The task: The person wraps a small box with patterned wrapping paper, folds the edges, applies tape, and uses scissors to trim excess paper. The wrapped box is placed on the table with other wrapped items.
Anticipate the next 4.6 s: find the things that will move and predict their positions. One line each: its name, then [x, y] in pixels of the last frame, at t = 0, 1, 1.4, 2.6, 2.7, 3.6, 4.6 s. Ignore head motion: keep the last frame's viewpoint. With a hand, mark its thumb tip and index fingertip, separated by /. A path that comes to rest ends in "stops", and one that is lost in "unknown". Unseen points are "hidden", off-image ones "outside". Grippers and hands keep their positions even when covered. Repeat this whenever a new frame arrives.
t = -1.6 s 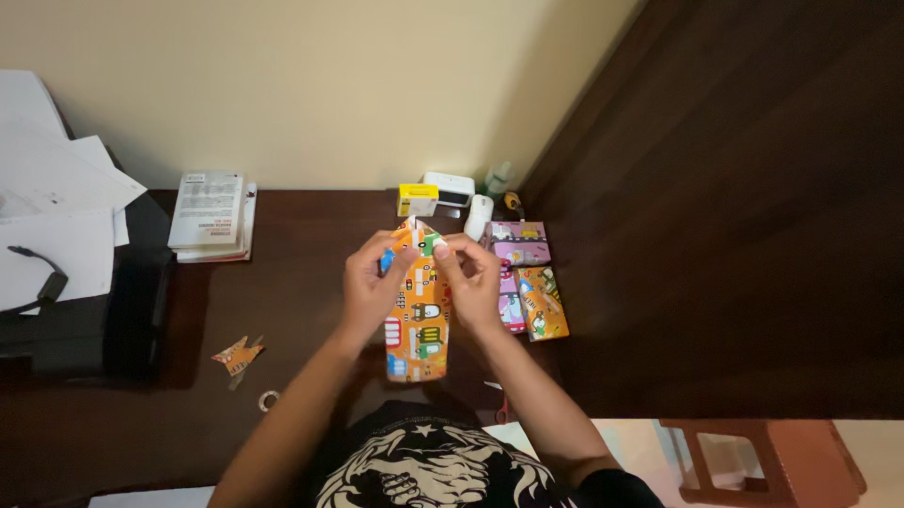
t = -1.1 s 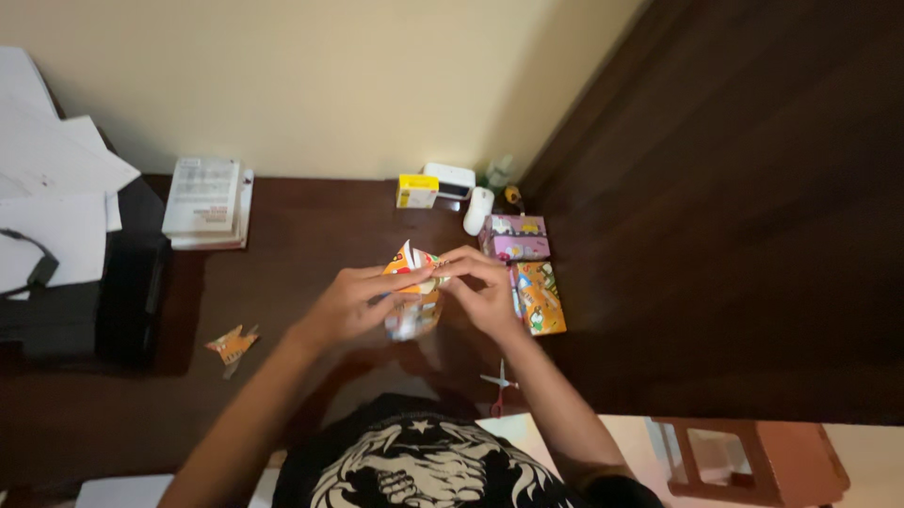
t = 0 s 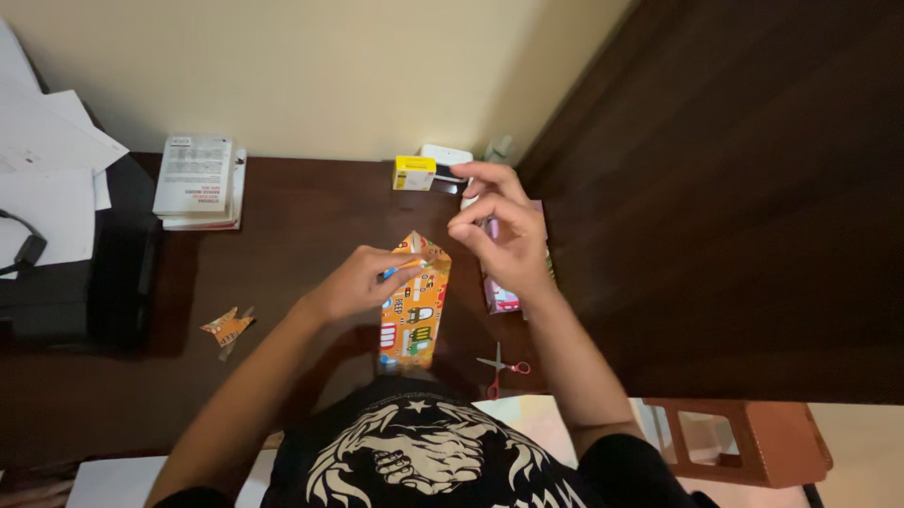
long box in orange patterned wrapping paper: [412, 308] [420, 294] [433, 298] [387, 274] [387, 278] [376, 299] [367, 308]
left hand: [416, 272]/[428, 256] [414, 274]/[431, 256] [411, 269]/[426, 247] [369, 215]/[376, 209] [368, 213]/[379, 215] [388, 221]/[390, 219] [399, 241]/[401, 239]
right hand: [452, 232]/[455, 225] [453, 255]/[460, 242] [436, 285]/[445, 272] [411, 217]/[405, 207] [410, 218]/[404, 211] [408, 226]/[416, 233] [418, 227]/[419, 228]

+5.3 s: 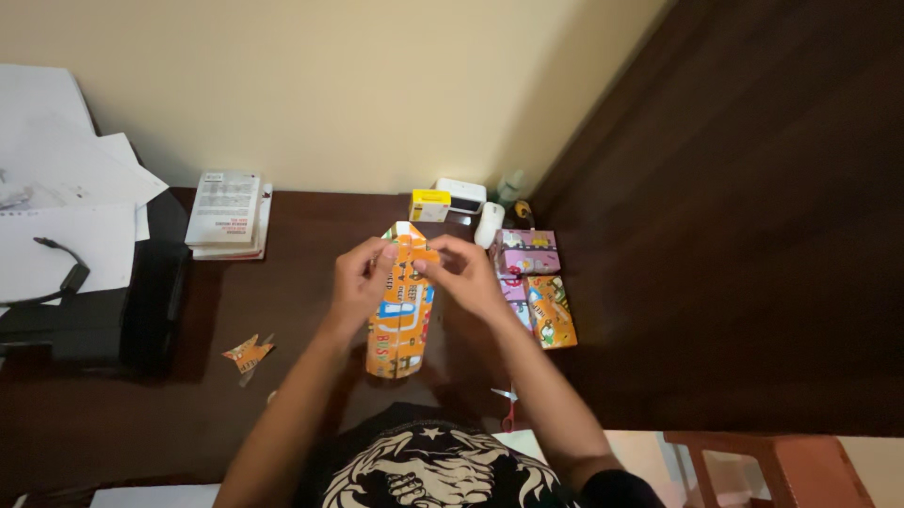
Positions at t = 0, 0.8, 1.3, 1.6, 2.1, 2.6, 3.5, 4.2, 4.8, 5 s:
left hand: [394, 250]/[399, 253] [394, 261]/[398, 260] [386, 264]/[377, 250] [401, 279]/[379, 253] [398, 264]/[395, 257] [398, 267]/[404, 269] [403, 267]/[410, 269] [414, 284]/[407, 279] [418, 279]/[417, 266] [409, 269]/[410, 258]
right hand: [419, 267]/[418, 256] [427, 260]/[423, 264] [423, 262]/[431, 247] [426, 258]/[430, 248] [419, 262]/[415, 262] [420, 262]/[418, 264] [424, 267]/[426, 267] [431, 286]/[438, 284] [437, 260]/[436, 258] [438, 263]/[436, 262]

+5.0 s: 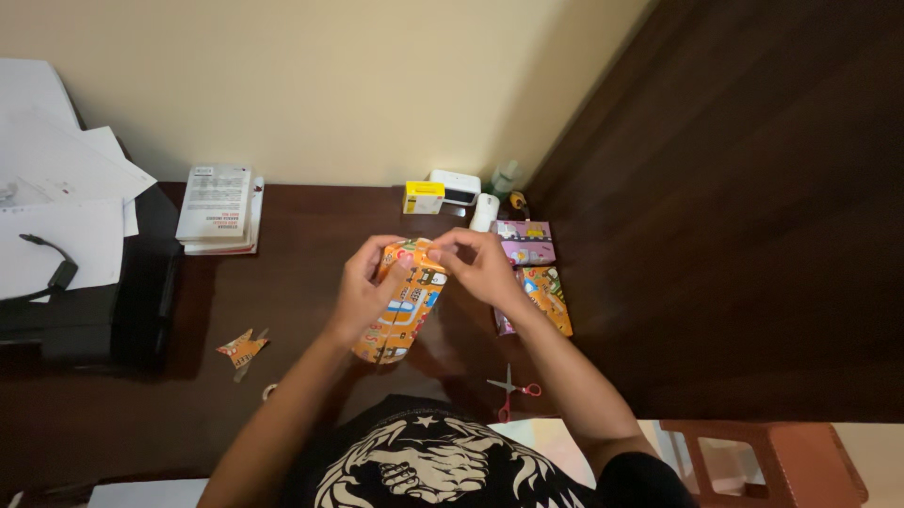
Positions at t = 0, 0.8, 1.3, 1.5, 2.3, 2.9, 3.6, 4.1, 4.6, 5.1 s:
long box in orange patterned wrapping paper: [404, 303] [425, 314] [435, 327] [435, 330] [437, 321] [409, 317] [411, 301] [422, 276] [419, 282] [398, 308]
left hand: [406, 261]/[406, 250] [407, 269]/[410, 265] [402, 269]/[407, 260] [406, 276]/[411, 269] [398, 286]/[414, 266] [412, 287]/[411, 273] [402, 277]/[405, 272] [416, 289]/[391, 246] [420, 264]/[419, 250] [405, 257]/[407, 243]
right hand: [434, 255]/[433, 254] [430, 287]/[429, 269] [424, 285]/[418, 272] [424, 288]/[416, 277] [425, 277]/[440, 249] [430, 275]/[427, 270] [425, 274]/[438, 243] [426, 271]/[434, 262] [427, 254]/[438, 245] [415, 244]/[421, 223]

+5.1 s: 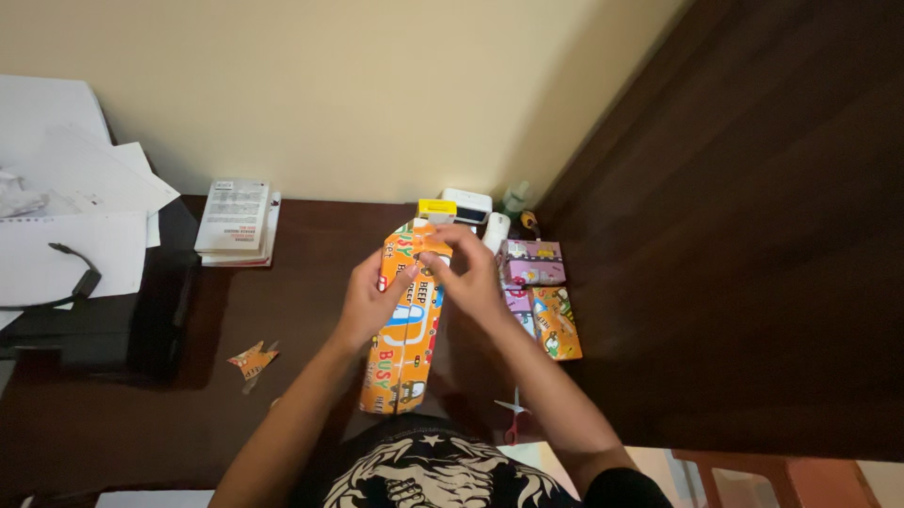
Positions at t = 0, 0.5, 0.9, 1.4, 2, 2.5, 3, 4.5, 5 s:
long box in orange patterned wrapping paper: [405, 320] [396, 324] [399, 331] [401, 318] [422, 292] [450, 292] [422, 292] [434, 360] [431, 364]
small roll of clear tape: [280, 404] [280, 404] [280, 404] [280, 404] [280, 404] [280, 404] [280, 404] [280, 404] [340, 391]
left hand: [414, 270]/[416, 256] [409, 265]/[411, 256] [397, 258]/[400, 252] [393, 255]/[395, 254] [419, 282]/[411, 271] [431, 336]/[410, 269] [357, 295]/[329, 249] [285, 383]/[254, 371] [344, 380]/[341, 371]
right hand: [425, 257]/[431, 237] [422, 255]/[418, 246] [411, 270]/[402, 241] [431, 259]/[441, 222] [431, 281]/[432, 271] [452, 302]/[450, 289] [427, 295]/[429, 281] [366, 368]/[361, 341] [365, 367]/[361, 363]

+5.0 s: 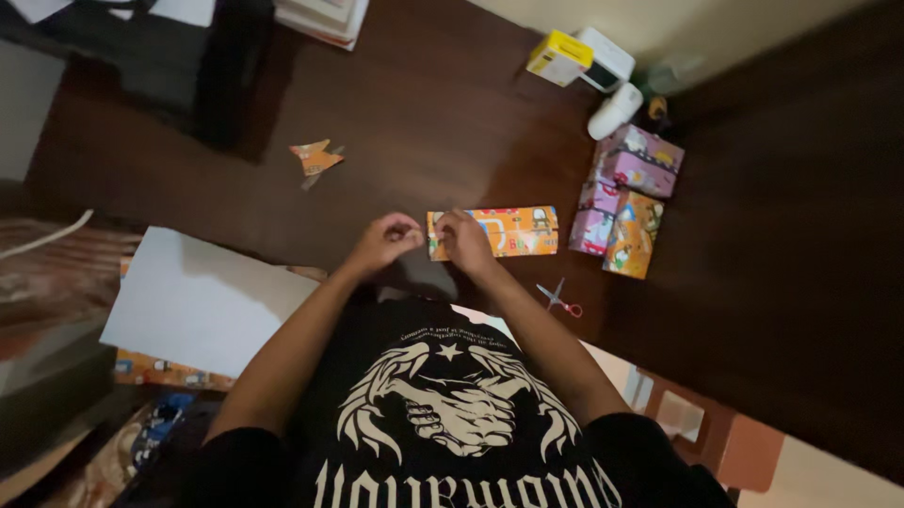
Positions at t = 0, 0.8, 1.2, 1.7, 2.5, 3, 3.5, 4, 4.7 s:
small roll of clear tape: [404, 234] [444, 246] [446, 244] [448, 241] [448, 238] [435, 230] [430, 231] [451, 217] [455, 254]
left hand: [419, 241]/[417, 228] [455, 259]/[457, 247] [458, 258]/[461, 244] [461, 254]/[467, 239] [465, 248]/[471, 237] [451, 240]/[459, 225] [450, 236]/[453, 228] [473, 223]/[479, 214] [476, 250]/[478, 240]
right hand: [443, 236]/[441, 231] [465, 250]/[464, 248] [467, 247]/[469, 247] [470, 243]/[471, 242] [476, 254]/[470, 244] [479, 262]/[457, 242] [460, 259]/[468, 246] [457, 260]/[462, 261] [472, 284]/[467, 270]

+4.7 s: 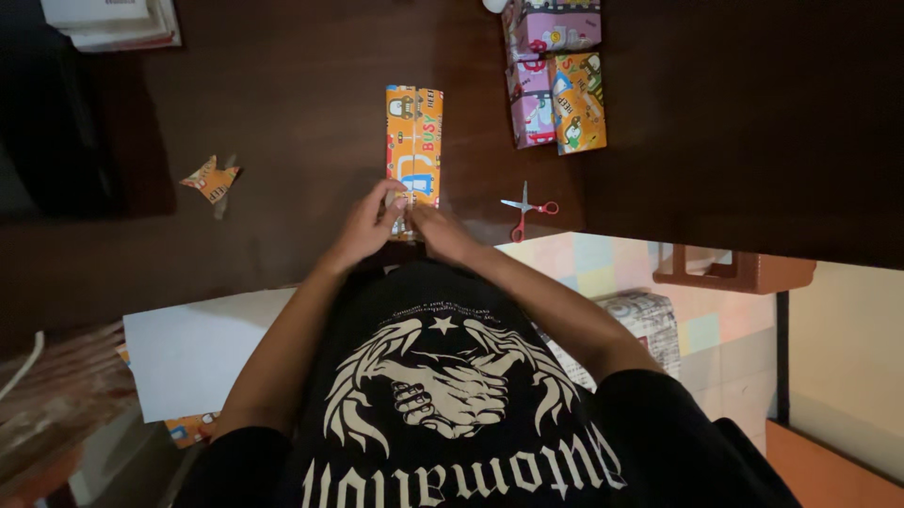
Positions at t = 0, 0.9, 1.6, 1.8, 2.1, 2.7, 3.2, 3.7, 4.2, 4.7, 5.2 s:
long box in orange patterned wrapping paper: [412, 158] [430, 165] stops
small roll of clear tape: [397, 209] [406, 219] [413, 222] [417, 220] stops
red-handled scissors: [527, 209] [527, 209] [516, 208] [522, 214] [522, 219] [520, 223] [515, 223] [455, 238] [454, 199] [444, 188] [443, 186]
left hand: [403, 201]/[402, 189] [410, 222]/[417, 213] [416, 222]/[424, 216] [419, 222]/[429, 209] [422, 222]/[432, 206] [426, 226]/[437, 194] [424, 230]/[432, 214] [426, 229]/[436, 211] [426, 228]/[436, 210] [430, 222]/[435, 209] [435, 230]/[442, 200]
right hand: [424, 233]/[413, 221] [409, 233]/[416, 206] [518, 206]/[530, 193] [527, 226]/[547, 203] [528, 236]/[546, 216] [537, 235]/[537, 233] [524, 238]/[529, 236] [468, 266]/[478, 264] [452, 223]/[476, 199] [443, 205]/[465, 186] [445, 203]/[466, 184]

